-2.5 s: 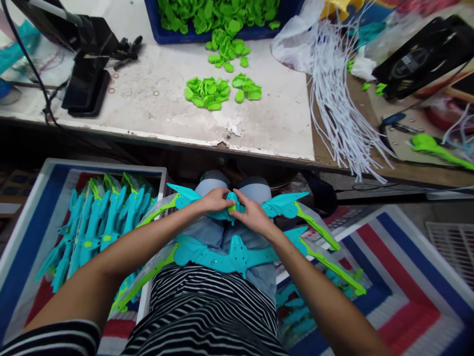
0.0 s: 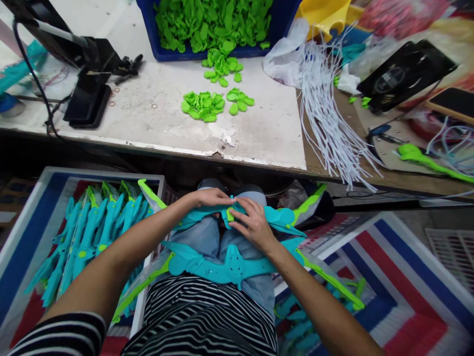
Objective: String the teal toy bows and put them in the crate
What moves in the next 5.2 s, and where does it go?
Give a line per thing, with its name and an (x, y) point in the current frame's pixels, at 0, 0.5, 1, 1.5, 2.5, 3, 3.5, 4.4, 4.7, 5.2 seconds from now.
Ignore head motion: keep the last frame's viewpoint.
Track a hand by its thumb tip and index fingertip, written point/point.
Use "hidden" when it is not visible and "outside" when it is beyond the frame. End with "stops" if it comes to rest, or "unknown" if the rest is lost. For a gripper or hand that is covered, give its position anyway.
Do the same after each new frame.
teal toy bow with green tips: (234, 266) (234, 266) (234, 266) (234, 266) (231, 265) (228, 260) (231, 261) (229, 264) (226, 257) (224, 260)
small green plastic cap: hidden hidden hidden (233, 110) (233, 263) (231, 263) (234, 264) hidden hidden hidden
small green plastic cap: hidden hidden hidden hidden hidden hidden hidden (260, 141) (261, 142) (225, 263)
left hand: (239, 204)/(228, 211) (230, 214)/(225, 209) (230, 217)/(224, 207) (226, 239)/(232, 226) (238, 258)/(231, 254) (235, 257)/(231, 251) (235, 258)/(232, 240) (230, 274)/(232, 253) (229, 253)/(225, 247) (232, 246)/(222, 249)
right hand: (229, 221)/(226, 212) (224, 217)/(228, 194) (224, 219)/(226, 196) (232, 112)/(231, 108) (235, 271)/(226, 264) (230, 263)/(228, 240) (232, 247)/(226, 233) (262, 132)/(257, 138) (257, 143)/(253, 136) (225, 268)/(222, 259)

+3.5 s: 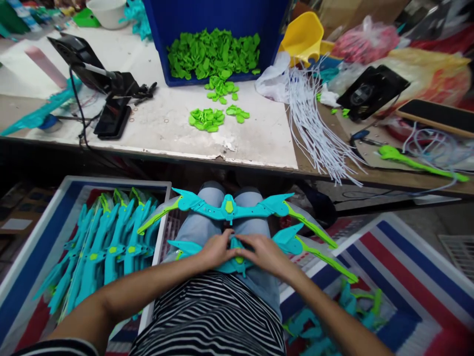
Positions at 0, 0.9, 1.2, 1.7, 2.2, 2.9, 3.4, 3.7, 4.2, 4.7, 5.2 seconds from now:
teal toy bow with green tips: (236, 255) (234, 255) (231, 250) (229, 252) (227, 252) (232, 253) (227, 244) (224, 241) (219, 243) (219, 243) (223, 244)
small green plastic cap: hidden (257, 147) (258, 147) (230, 252) (227, 252) (232, 247) stops
white bow string: hidden hidden hidden hidden hidden hidden hidden (327, 153) (323, 204) (314, 210) (308, 216)
white bow string: hidden hidden hidden hidden hidden hidden hidden (333, 151) (336, 205) (326, 212) (323, 219)
left hand: (240, 253)/(236, 238) (235, 264)/(236, 248) (234, 247)/(230, 243) (236, 240)/(227, 245) (234, 245)/(226, 246) (223, 257)/(241, 252) (215, 256)/(236, 256) (212, 251)/(232, 251) (282, 291)/(283, 294) (302, 289)/(307, 293) (331, 301)/(327, 304)
right hand: (237, 241)/(231, 229) (258, 139)/(255, 145) (255, 149)/(251, 143) (231, 259)/(228, 251) (227, 257)/(229, 247) (312, 198)/(304, 196) (316, 160)/(316, 160) (324, 179)/(329, 179) (373, 306)/(369, 307) (358, 308)/(351, 306) (351, 306)/(343, 304)

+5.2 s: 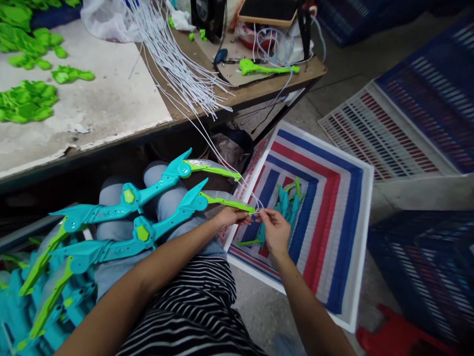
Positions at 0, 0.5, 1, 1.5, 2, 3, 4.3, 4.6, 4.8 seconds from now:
teal toy bow with green tips: (130, 199) (130, 199) (130, 199) (130, 199) (131, 197) (131, 196) (153, 184) (149, 183) (148, 183)
teal toy bow with green tips: (143, 234) (143, 234) (140, 237) (142, 250) (140, 243) stops
white bow string: (218, 158) (201, 237) (196, 241) stops
white bow string: (224, 155) (241, 170) (254, 202) (235, 184) (232, 188) (144, 201) (84, 212) stops
left hand: (252, 214)/(251, 217) (151, 257)/(140, 272) (127, 254)/(131, 239) (176, 218)/(182, 217) (232, 186)/(235, 184) outside outside outside outside
right hand: (259, 210)/(258, 210) (254, 210)/(256, 213) (258, 209)/(262, 210) (242, 176)/(244, 177) (239, 177)/(239, 179) (232, 180)/(239, 165) unknown

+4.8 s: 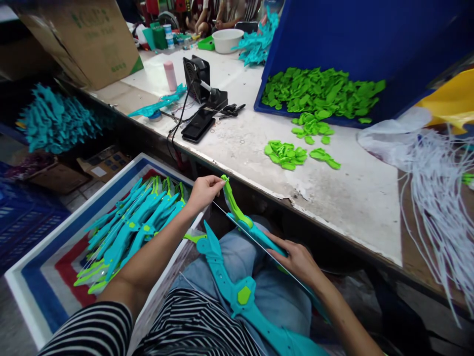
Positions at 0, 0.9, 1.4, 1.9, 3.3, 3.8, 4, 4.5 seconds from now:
teal toy bow with green tips: (285, 257) (272, 261) (256, 249) (272, 271) (283, 278) (279, 281) (279, 279) (268, 278)
white bow string: (263, 248) (248, 253) (226, 185) (249, 252) (305, 285) (284, 287) (287, 309) hidden
left hand: (226, 182)/(225, 183) (218, 194)/(215, 194) (217, 198)/(224, 200) (204, 187)/(206, 188) (216, 194)/(217, 197) (212, 206)/(215, 209) (209, 211)/(212, 215) (179, 274)/(177, 284)
right hand: (268, 248)/(262, 232) (217, 189)/(219, 194) (244, 173)/(244, 177) (208, 196)/(207, 198) (221, 194)/(217, 198) (219, 206)/(215, 209) (216, 209)/(213, 213) (180, 238)/(174, 232)

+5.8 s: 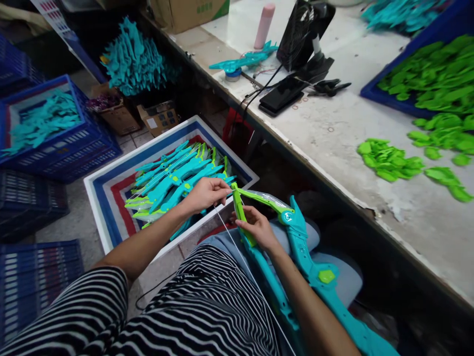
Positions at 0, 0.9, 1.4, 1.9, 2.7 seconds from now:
teal toy bow with green tips: (277, 290) (274, 297) (269, 281) (278, 296) (283, 304)
white bow string: (252, 277) (252, 272) (271, 285) (266, 278) (274, 295)
left hand: (234, 191)/(231, 193) (242, 192)/(237, 192) (250, 183)/(249, 187) (251, 183)/(246, 187) (253, 192)/(252, 193)
right hand: (235, 222)/(237, 210) (258, 180)/(258, 187) (245, 199)/(240, 199) (250, 185)/(248, 184) (255, 188)/(250, 192)

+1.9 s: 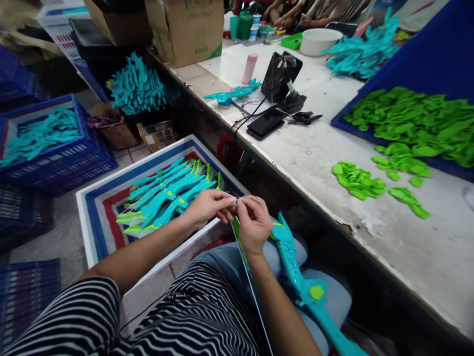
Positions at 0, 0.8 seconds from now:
teal toy bow with green tips: (265, 311) (271, 320)
white bow string: (253, 292) (260, 309)

